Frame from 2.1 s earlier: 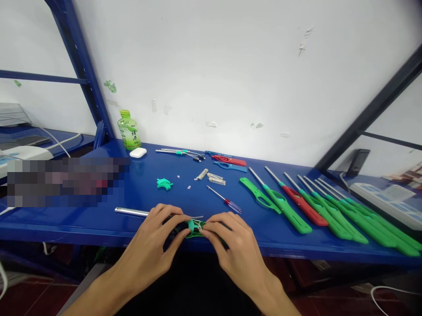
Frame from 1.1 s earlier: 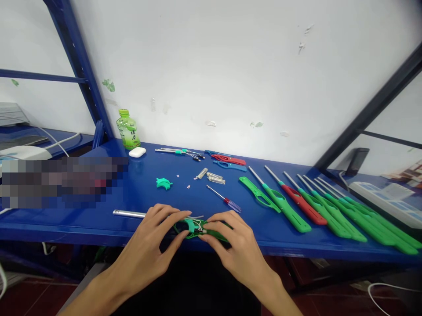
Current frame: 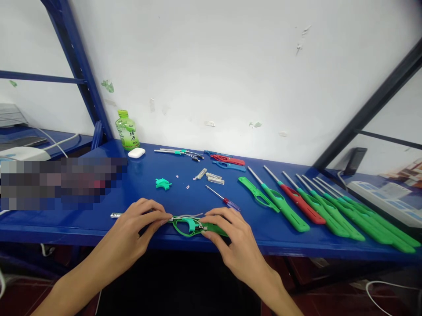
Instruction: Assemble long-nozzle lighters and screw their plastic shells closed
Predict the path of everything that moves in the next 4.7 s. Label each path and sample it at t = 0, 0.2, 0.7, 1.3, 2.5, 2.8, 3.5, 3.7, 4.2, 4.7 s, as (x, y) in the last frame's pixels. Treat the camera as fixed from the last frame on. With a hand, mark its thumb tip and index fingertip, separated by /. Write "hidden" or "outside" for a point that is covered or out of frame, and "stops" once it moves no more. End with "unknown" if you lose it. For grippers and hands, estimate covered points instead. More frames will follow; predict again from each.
clear lighter gas tank: (215, 182) (215, 182) (215, 182) (213, 179) (217, 179) (214, 184) (213, 183) (211, 182) (201, 180) (202, 182)
tiny pink plastic piece: (187, 187) (187, 187) (187, 187) (187, 187) (192, 181) (194, 179) (199, 181) (198, 180) (192, 180) (193, 181)
left hand: (168, 219)/(173, 221) (169, 219)/(173, 220) (162, 207)/(166, 202) (187, 190)/(186, 182) (188, 176)/(193, 176) (192, 176)/(194, 182) (201, 178)/(200, 181) (201, 176)/(195, 179) (195, 176)/(174, 181) (199, 176)/(173, 183)
right hand: (207, 229)/(199, 223) (208, 228)/(201, 223) (222, 185)/(219, 180) (214, 181)/(217, 178) (210, 184)/(209, 186) (206, 190)/(204, 188) (206, 187)/(203, 185) (206, 185)/(200, 183) (202, 181)/(193, 178) (204, 182)/(197, 184)

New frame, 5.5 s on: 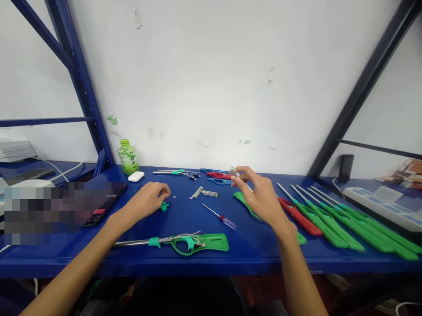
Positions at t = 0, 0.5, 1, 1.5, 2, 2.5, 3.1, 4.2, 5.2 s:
green long-nozzle lighter body: (187, 243) (187, 243) (190, 242) (191, 243) (194, 244) stops
clear lighter gas tank: (235, 173) (237, 175) (220, 185) (210, 227) (213, 227) (215, 227) (212, 232) (210, 236) (210, 236)
left hand: (172, 196)/(170, 191) (165, 204)/(161, 203) (193, 226)/(194, 233) (186, 234)/(194, 239) (196, 231)/(200, 239) (196, 232)/(201, 233) (197, 233)/(202, 234) stops
right hand: (233, 178)/(231, 173) (234, 180)/(232, 174) (226, 192)/(217, 189) (207, 230)/(210, 238) (212, 231)/(212, 237) (214, 228)/(213, 232) (210, 233)/(211, 236) (206, 238)/(210, 243) (210, 236)/(210, 243)

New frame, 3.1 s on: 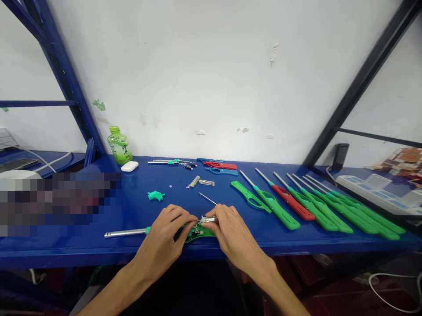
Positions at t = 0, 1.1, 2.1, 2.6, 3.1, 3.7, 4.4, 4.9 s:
left hand: (193, 221)/(199, 222) (194, 222)/(199, 227) (192, 221)/(198, 225) (190, 235)/(193, 223) (191, 235)/(190, 224) stops
right hand: (207, 221)/(208, 223) (203, 226)/(207, 230) (207, 223)/(206, 230) (206, 223)/(204, 224) (208, 223)/(202, 225) stops

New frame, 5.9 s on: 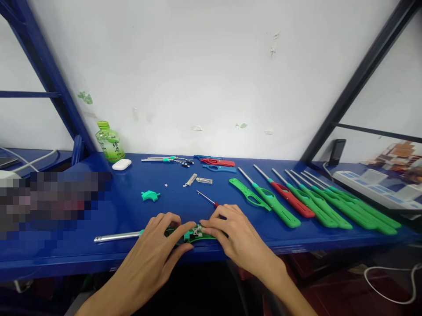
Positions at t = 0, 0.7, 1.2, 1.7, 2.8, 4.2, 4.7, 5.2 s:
green long-nozzle lighter body: (187, 235) (189, 233) (187, 226) (186, 228) (180, 232) stops
green plastic shell cover: (249, 193) (249, 193) (249, 193) (237, 186) (200, 222) (198, 228) stops
clear lighter gas tank: (203, 230) (208, 227) (210, 221) (210, 221) hidden hidden hidden hidden
left hand: (188, 242)/(196, 226) (188, 241)/(198, 228) (192, 236)/(194, 210) (190, 236)/(192, 213) (158, 227)/(168, 217) (164, 227)/(174, 220) (178, 233)/(184, 220) (177, 234)/(185, 221)
right hand: (205, 227)/(198, 229) (205, 227)/(205, 230) (270, 182)/(264, 187) (231, 190)/(233, 184) (208, 220)/(210, 202) (206, 230)/(200, 219) stops

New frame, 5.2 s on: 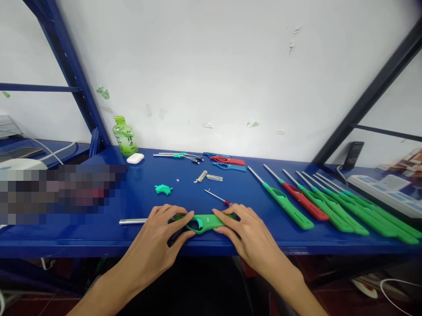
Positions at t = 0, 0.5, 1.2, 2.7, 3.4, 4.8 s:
green long-nozzle lighter body: (196, 224) (195, 226) (194, 226) (201, 227) (198, 225) (180, 215)
green plastic shell cover: (209, 221) (208, 223) (209, 223) (217, 227) (212, 228) hidden
left hand: (191, 227)/(198, 215) (191, 228)/(198, 213) (171, 218)/(179, 219) (177, 221)/(191, 214) (184, 226)/(195, 214) (183, 226)/(182, 205)
right hand: (219, 226)/(212, 211) (217, 227)/(211, 211) (219, 229)/(211, 214) (219, 235)/(211, 218) (219, 235)/(209, 221) (207, 190)/(210, 189)

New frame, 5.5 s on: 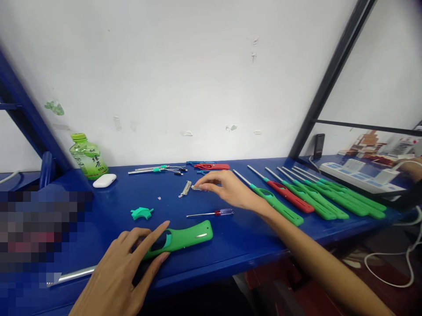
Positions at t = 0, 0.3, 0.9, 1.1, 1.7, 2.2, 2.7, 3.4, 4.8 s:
green long-nozzle lighter body: (165, 241) (168, 240) (168, 242) (168, 241) (169, 243) (167, 242) (172, 238) (181, 237) (181, 237)
small screwdriver with red and purple handle: (216, 213) (216, 213) (216, 213) (216, 213) (216, 213) (215, 213) (233, 193) (217, 200) (214, 197)
tiny screw: (193, 188) (208, 219) (205, 225) (205, 224) (205, 229) hidden hidden hidden hidden
left hand: (166, 257)/(170, 224) (163, 261)/(170, 229) (163, 263)/(172, 231) (163, 262)/(174, 232) (164, 253)/(173, 229) (162, 254)/(172, 227) (190, 245)/(200, 226) (194, 242)/(206, 229) (192, 243)/(206, 227)
right hand: (200, 187)/(194, 190) (211, 218)/(205, 220) (209, 222)/(206, 228) (208, 222)/(206, 229) (212, 234)/(206, 242) (227, 213)/(226, 210) (236, 176)/(233, 172) (216, 186)/(214, 183) (212, 199)/(204, 183)

